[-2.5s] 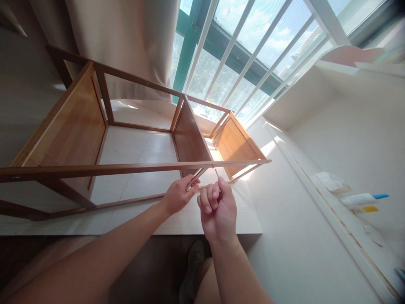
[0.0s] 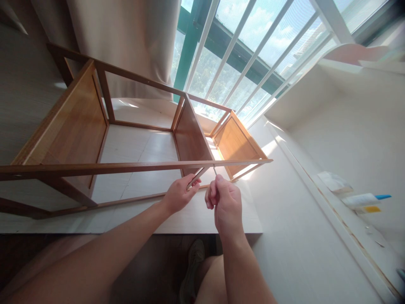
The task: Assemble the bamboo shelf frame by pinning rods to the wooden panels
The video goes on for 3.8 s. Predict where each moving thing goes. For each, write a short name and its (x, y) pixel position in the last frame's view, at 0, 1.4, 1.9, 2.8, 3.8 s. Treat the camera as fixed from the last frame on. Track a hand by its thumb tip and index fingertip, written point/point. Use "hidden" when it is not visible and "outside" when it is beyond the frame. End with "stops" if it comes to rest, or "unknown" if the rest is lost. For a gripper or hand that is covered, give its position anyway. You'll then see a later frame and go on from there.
right hand: (220, 175)/(215, 199) (216, 173)/(217, 195) (218, 169)/(218, 192) (217, 172)/(216, 183) (226, 172)/(218, 180)

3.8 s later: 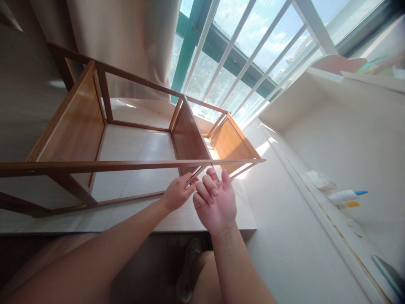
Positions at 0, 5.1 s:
left hand: (197, 187)/(196, 187) (242, 240)/(224, 256)

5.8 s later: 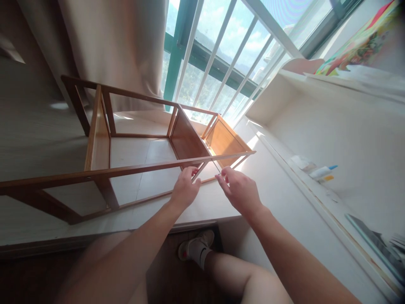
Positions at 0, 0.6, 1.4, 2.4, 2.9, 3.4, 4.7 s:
right hand: (219, 176)/(224, 179) (220, 172)/(222, 180) (222, 168)/(220, 179) (222, 169)/(219, 183) (222, 171)/(220, 179) (219, 172)/(222, 180) (222, 165)/(220, 180)

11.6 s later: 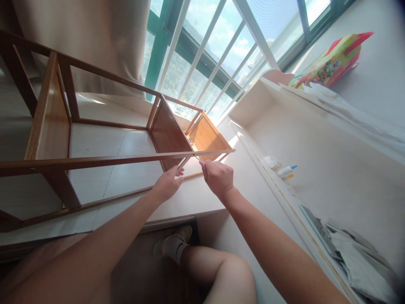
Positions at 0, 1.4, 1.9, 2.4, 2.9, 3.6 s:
right hand: (201, 164)/(207, 172) (203, 163)/(201, 174) (207, 163)/(202, 177) (205, 163)/(200, 180) (202, 165)/(202, 177) (202, 163)/(202, 175)

